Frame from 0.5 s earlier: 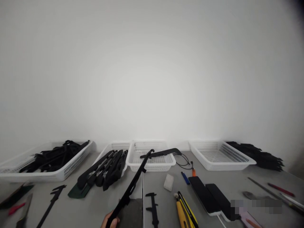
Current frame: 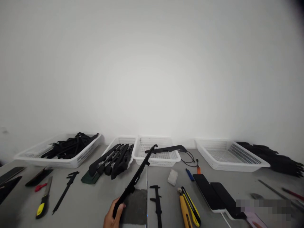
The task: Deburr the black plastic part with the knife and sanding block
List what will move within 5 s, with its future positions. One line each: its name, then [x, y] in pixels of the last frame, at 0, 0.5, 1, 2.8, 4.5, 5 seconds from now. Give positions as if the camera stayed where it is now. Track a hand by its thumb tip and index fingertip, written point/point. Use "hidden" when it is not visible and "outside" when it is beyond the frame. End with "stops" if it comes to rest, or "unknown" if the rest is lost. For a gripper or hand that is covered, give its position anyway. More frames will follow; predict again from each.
long black plastic part with clips: [133, 181] [133, 183] [132, 181] [132, 183] [132, 182] [141, 179]

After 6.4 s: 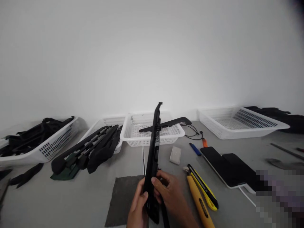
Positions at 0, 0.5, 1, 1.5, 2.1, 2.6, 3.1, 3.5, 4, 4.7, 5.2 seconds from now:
long black plastic part with clips: [153, 160] [138, 163] [141, 163] [138, 167] [148, 174] [147, 175] [148, 176] [146, 173] stops
black caliper: [164, 212] [164, 212] [162, 194] [168, 184] [164, 189] [161, 186] [163, 186] [163, 186] [161, 183] stops
left hand: [147, 190]/[148, 178] [139, 194]/[142, 183] [142, 190]/[148, 180] [139, 192]/[145, 182] [144, 197]/[146, 180] [146, 197]/[146, 178] [148, 199]/[149, 179] [144, 198]/[147, 179] unknown
right hand: [150, 175]/[151, 185] [163, 188]/[164, 179] [164, 194]/[165, 193] [170, 184]/[173, 184] [173, 190]/[167, 187] [169, 192]/[163, 181] [170, 191]/[168, 175] [170, 190]/[170, 181] [169, 187]/[166, 179] [166, 187]/[165, 180] [166, 187]/[164, 180]

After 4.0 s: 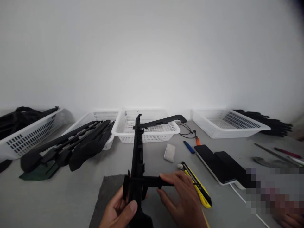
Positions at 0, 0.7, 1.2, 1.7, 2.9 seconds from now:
long black plastic part with clips: [138, 171] [137, 170] [138, 171] [137, 175] [148, 185]
black caliper: [156, 182] [153, 182] [152, 184] [159, 179] [171, 172]
right hand: [163, 186]/[161, 178] [161, 187]/[160, 178] [160, 187]/[159, 179] [163, 184]/[164, 174] [174, 176]/[176, 168]

